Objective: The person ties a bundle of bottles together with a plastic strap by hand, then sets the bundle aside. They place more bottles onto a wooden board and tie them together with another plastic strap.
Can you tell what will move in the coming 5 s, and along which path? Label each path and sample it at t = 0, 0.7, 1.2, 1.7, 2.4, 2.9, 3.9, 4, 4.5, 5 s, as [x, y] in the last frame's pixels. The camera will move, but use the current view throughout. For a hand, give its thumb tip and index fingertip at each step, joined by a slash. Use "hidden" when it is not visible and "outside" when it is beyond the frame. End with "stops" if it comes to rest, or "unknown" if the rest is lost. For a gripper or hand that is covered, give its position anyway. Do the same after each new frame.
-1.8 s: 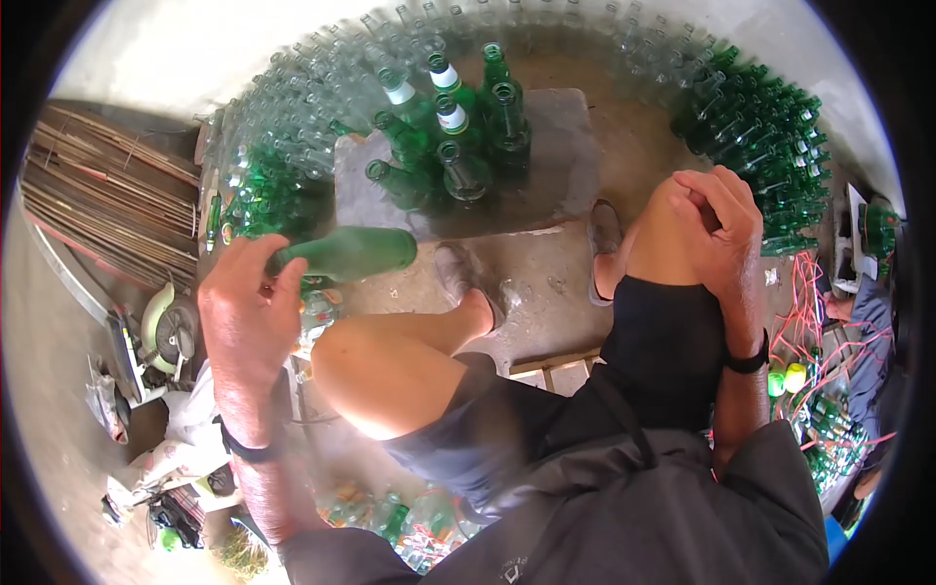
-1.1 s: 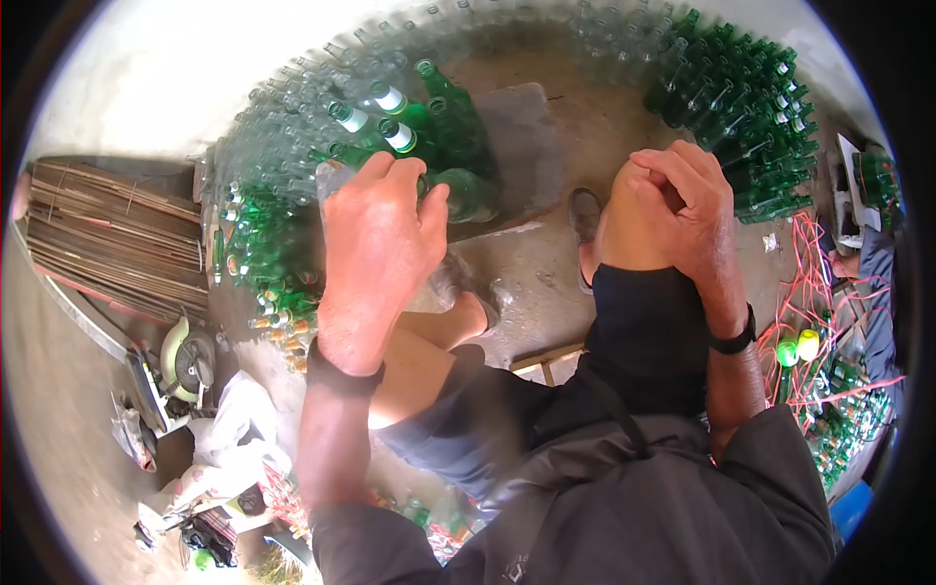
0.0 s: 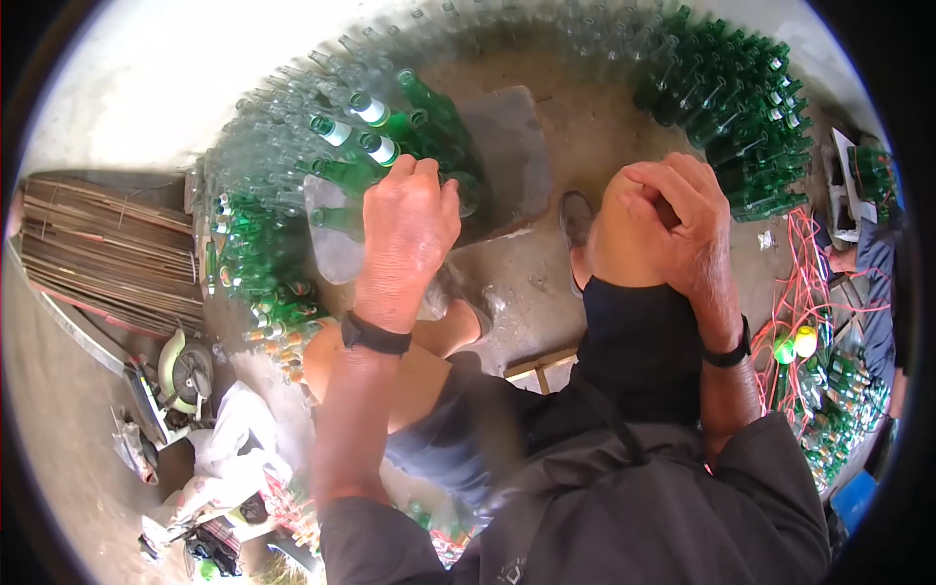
left hand: [450, 185]/[437, 171] [447, 186]/[431, 154] [229, 221]/[246, 207] [228, 234]/[254, 216] [334, 180]/[356, 170] [364, 189]/[364, 178] [359, 190]/[366, 179] stops
right hand: [637, 195]/[637, 179] [642, 193]/[637, 176] [580, 141]/[571, 109] [478, 52]/[476, 57] [477, 105]/[457, 110] [469, 114]/[452, 113] [470, 118]/[456, 113] [470, 117]/[455, 113] [468, 123]/[458, 116] [465, 123]/[454, 115]

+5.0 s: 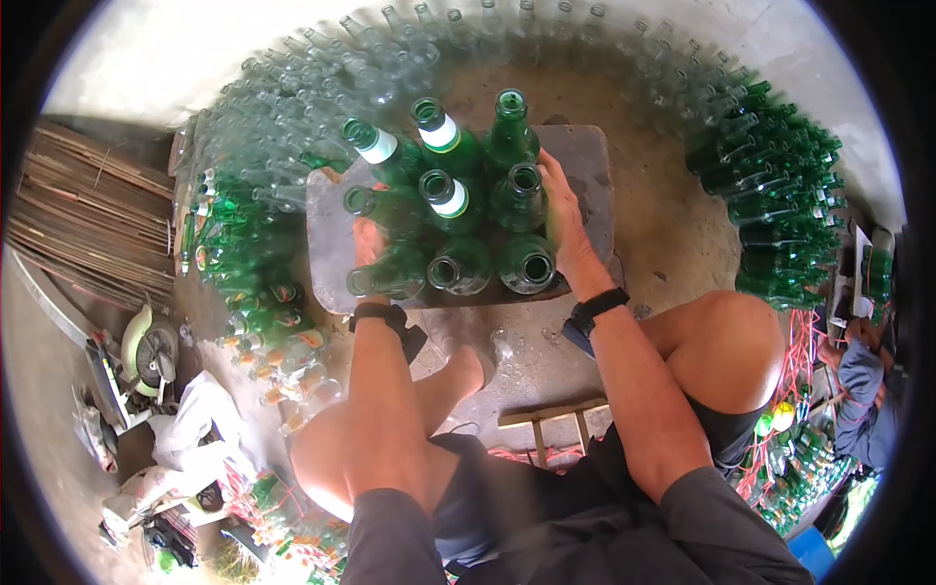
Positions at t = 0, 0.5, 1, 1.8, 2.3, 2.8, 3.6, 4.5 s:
red plastic strap: hidden hidden hidden hidden hidden [669, 432] [663, 431] [725, 448]
left hand: [377, 214]/[386, 198] [357, 224]/[365, 209] [287, 223]/[295, 225] [250, 303]/[263, 335] [284, 291]/[287, 286] [304, 309]/[308, 336] [345, 305]/[344, 336] [500, 383]/[502, 398]
right hand: [541, 167]/[524, 148] [551, 169]/[545, 156] [722, 222]/[708, 204] [742, 418]/[739, 410] [670, 436]/[675, 424] [668, 430]/[674, 417] [656, 436]/[658, 427] [747, 429]/[740, 427]

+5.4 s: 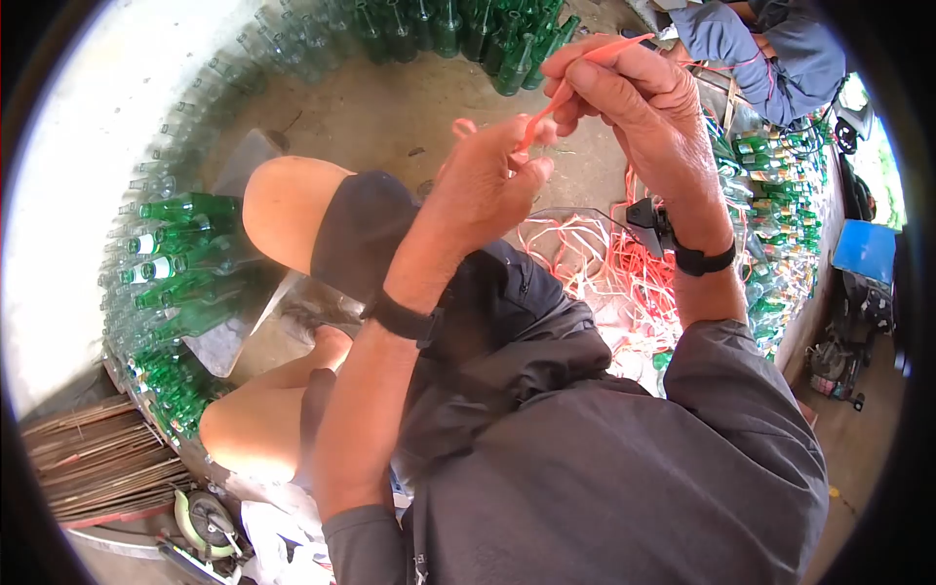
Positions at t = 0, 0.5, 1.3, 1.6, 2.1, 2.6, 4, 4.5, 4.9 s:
red plastic strap: [548, 105] [469, 187] [463, 148] [458, 146] [476, 136] [475, 136] [466, 123] [479, 115] [486, 115]
left hand: [537, 149]/[545, 121] [438, 90]/[476, 108] [312, 89]/[359, 82] [301, 90]/[348, 78] [423, 126]/[413, 96] [461, 135]/[463, 127] [464, 149]/[467, 131] [460, 145]/[469, 122] [457, 152]/[472, 134]
right hand: [574, 68]/[550, 71] [478, 167]/[463, 141] [509, 144]/[491, 134] [517, 149]/[501, 141] [531, 129]/[525, 126] [538, 139]/[529, 131] [472, 120]/[471, 110] [512, 71]/[500, 74] [520, 64]/[509, 70]

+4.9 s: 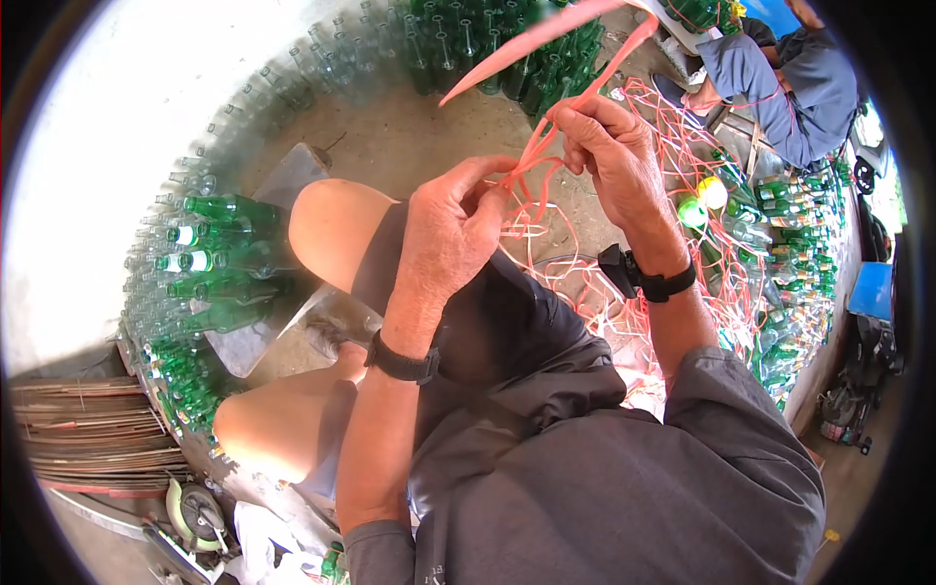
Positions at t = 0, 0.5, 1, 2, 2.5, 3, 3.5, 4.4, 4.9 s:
red plastic strap: [529, 158] [531, 162] [529, 171] [543, 191] [510, 196] [509, 165] [505, 160] [510, 181] [488, 199]
left hand: [502, 189]/[516, 173] [523, 180]/[523, 177] [518, 201]/[520, 199] [523, 230]/[525, 227] [488, 191]/[510, 191] [473, 170]/[498, 168] [410, 155]/[432, 146] [200, 141]/[211, 97] [155, 167]/[167, 124]
right hand: [562, 112]/[552, 118] [544, 117]/[531, 129] [542, 120]/[537, 135] [706, 28]/[690, 23] [576, 128]/[553, 137] [549, 162]/[539, 180] [622, 116]/[602, 127] [702, 159]/[691, 156] [691, 198]/[686, 197]

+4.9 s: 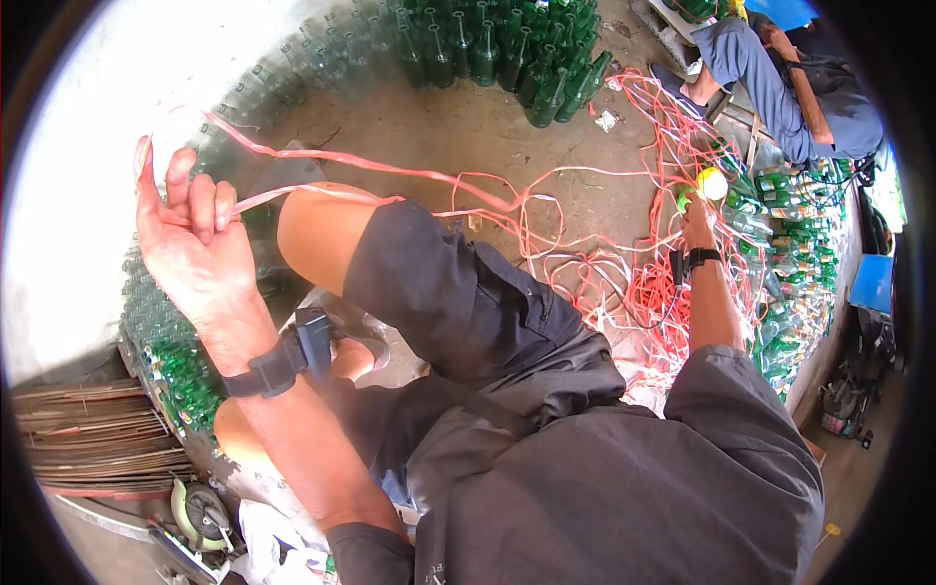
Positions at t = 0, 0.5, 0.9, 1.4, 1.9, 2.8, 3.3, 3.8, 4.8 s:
red plastic strap: [483, 195] [410, 173] [460, 144] [581, 155] [579, 124] [342, 187] [240, 255] [146, 255] [216, 202]
left hand: [142, 177]/[153, 133] [274, 105]/[308, 56] [545, 183]/[563, 154] [572, 257]/[589, 230] [570, 252]/[539, 164] [260, 322]/[286, 327] [188, 360]/[203, 354] [125, 346]/[132, 333] [199, 297]/[206, 299]
right hand: [690, 190]/[686, 188] [631, 180]/[625, 188] [546, 91]/[485, 116] [547, 51]/[533, 50] [528, 17]/[492, 16] outside [397, 92]/[383, 99] [207, 136]/[223, 136] [226, 182]/[234, 183]

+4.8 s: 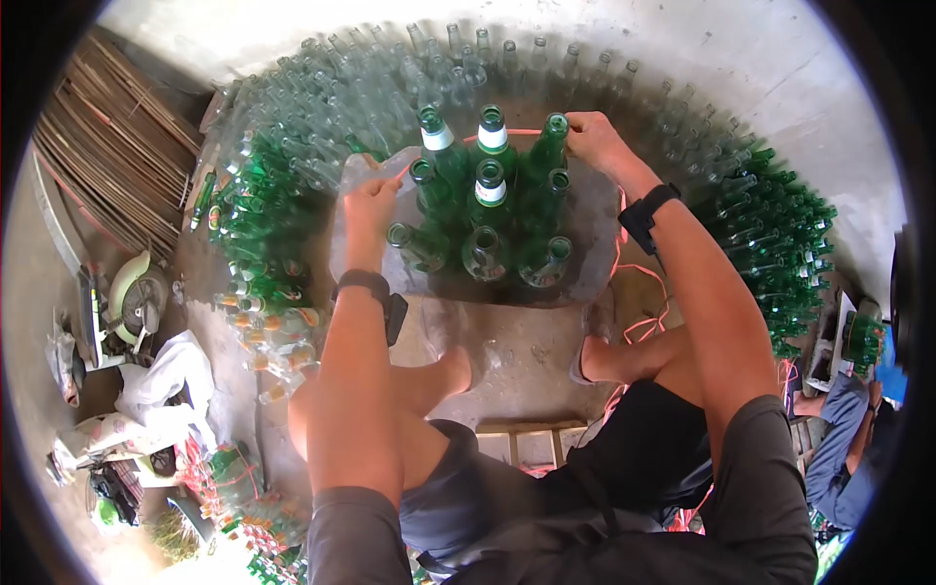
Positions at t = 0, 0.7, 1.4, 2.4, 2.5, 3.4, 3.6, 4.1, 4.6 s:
red plastic strap: [522, 132] [612, 270] [563, 220] [557, 247] [557, 252] [569, 266] [570, 266] [570, 258] [557, 271]
left hand: [393, 179]/[394, 185] [413, 220]/[416, 222] [404, 255]/[404, 259] [461, 300]/[471, 300] [467, 299]/[477, 300] [555, 305]/[559, 304] [555, 304]/[559, 305] [527, 293]/[537, 298] [537, 294]/[550, 297]
right hand: [554, 132]/[552, 139] [556, 172]/[552, 180] [565, 240]/[565, 247] [553, 287]/[551, 294] [553, 291]/[549, 298] [558, 323]/[570, 324] [562, 320]/[571, 325] [570, 313]/[576, 312] [550, 335]/[547, 333]

